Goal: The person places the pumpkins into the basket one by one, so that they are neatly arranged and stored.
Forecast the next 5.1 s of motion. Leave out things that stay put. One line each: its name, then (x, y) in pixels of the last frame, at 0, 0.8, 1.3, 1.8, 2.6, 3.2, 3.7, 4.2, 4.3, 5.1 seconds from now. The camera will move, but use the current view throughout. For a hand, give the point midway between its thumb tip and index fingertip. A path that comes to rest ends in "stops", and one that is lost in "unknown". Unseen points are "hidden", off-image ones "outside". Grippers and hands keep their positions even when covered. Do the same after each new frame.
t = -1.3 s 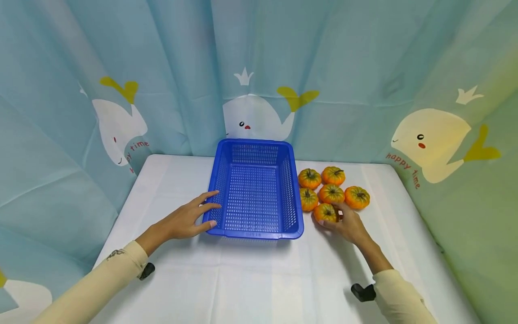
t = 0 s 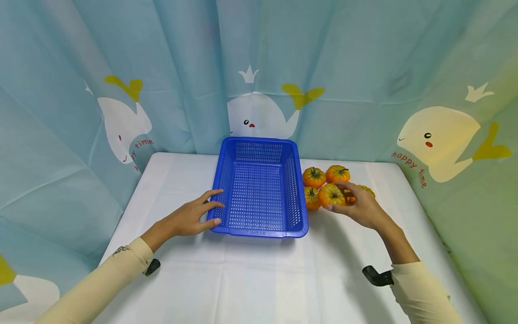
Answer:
small orange pumpkin: (332, 196) (311, 187) (296, 179) (281, 167) (258, 162) (253, 166) (249, 169) (245, 166) stops
right hand: (341, 195) (320, 186) (304, 177) (289, 164) (269, 160) (265, 164) (261, 166) stops

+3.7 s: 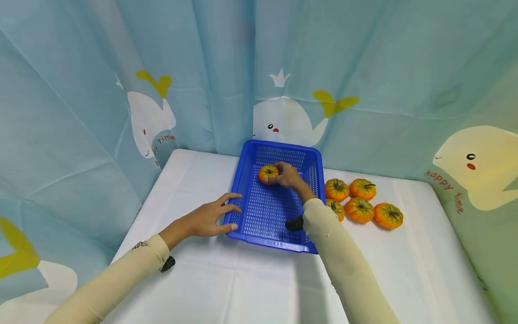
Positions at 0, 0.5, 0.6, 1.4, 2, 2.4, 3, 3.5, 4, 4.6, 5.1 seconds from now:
right hand: (281, 173) (279, 170) (279, 170) (279, 170) (280, 163) (287, 154) (317, 169) (355, 190) (390, 200) (399, 213) (397, 215)

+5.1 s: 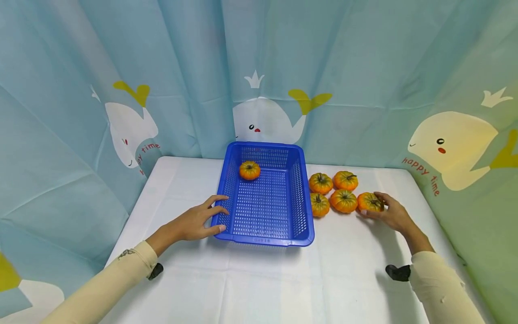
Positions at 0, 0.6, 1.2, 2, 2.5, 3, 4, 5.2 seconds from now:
small orange pumpkin: (370, 204) (370, 205) (373, 203) (357, 187) (337, 181) (321, 182) (300, 177) (274, 175)
right hand: (379, 202) (379, 203) (382, 201) (365, 184) (347, 179) (330, 180) (309, 175) (282, 172)

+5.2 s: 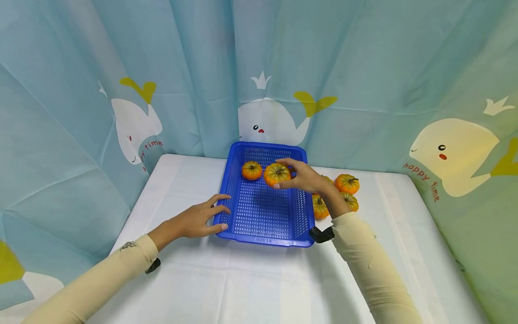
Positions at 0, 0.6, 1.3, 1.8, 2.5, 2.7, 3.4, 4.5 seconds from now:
small orange pumpkin: (278, 176) (265, 180) (256, 185) (254, 189) (249, 191) stops
right hand: (285, 173) (273, 178) (266, 183) (266, 186) (260, 189) (259, 189) (258, 190) (261, 183)

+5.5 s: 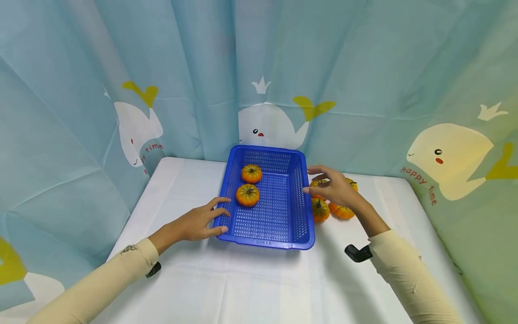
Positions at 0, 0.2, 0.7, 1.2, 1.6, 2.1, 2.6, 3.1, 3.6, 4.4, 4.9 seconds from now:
small orange pumpkin: (342, 209) (342, 209) (342, 209) (342, 209) (342, 207) (342, 208) (342, 208) (343, 208) (343, 208) (336, 189) (325, 184)
right hand: (316, 180) (332, 186) (353, 196) (358, 205) (354, 205) (355, 206) (354, 206) (354, 207) (355, 206) (346, 187) (335, 181)

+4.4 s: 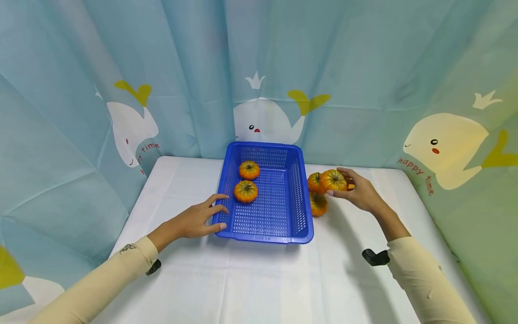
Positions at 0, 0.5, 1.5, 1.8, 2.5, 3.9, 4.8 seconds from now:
small orange pumpkin: (333, 182) (322, 178) (307, 169) (299, 167) (290, 165) (269, 170) (264, 178)
right hand: (343, 180) (332, 175) (316, 169) (308, 166) (299, 164) (279, 168) (277, 176)

